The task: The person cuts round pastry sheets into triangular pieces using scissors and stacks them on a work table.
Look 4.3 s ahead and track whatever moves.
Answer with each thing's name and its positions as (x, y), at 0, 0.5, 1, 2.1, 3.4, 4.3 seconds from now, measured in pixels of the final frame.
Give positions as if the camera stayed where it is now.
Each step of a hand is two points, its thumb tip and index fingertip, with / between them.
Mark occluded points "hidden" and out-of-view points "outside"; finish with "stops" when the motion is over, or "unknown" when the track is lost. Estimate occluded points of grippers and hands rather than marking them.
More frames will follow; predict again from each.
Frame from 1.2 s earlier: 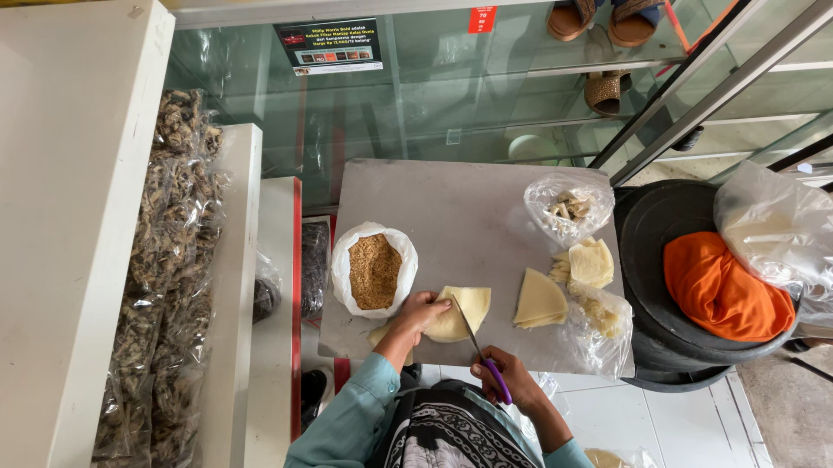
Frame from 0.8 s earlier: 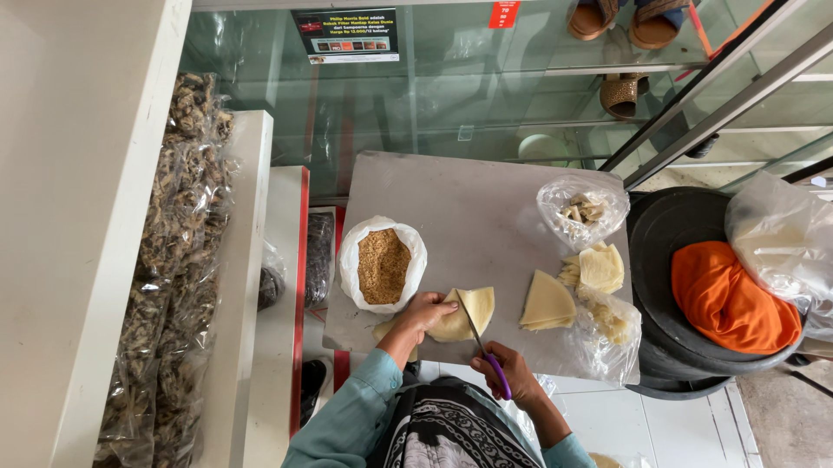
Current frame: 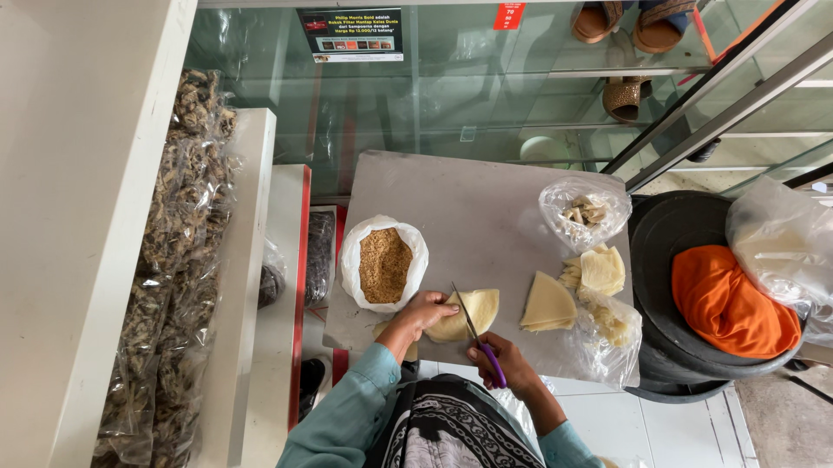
purple-handled scissors: (480, 343) (478, 340) (511, 347) outside hidden hidden
pale yellow pastry sheets: (467, 315) (467, 315) (478, 310) (472, 305) (439, 318) (456, 321)
triangular pastry piece: hidden hidden (452, 328) (435, 325) hidden hidden
left hand: (459, 308)/(457, 308) (455, 311)/(451, 310) (458, 313)/(453, 304) (58, 466)/(67, 433) (415, 321)/(414, 313) (453, 330)/(445, 316)
right hand: (469, 349)/(471, 352) (466, 347)/(470, 349) (494, 361)/(503, 326) (458, 329)/(458, 306) (440, 319)/(447, 316) (456, 338)/(461, 323)

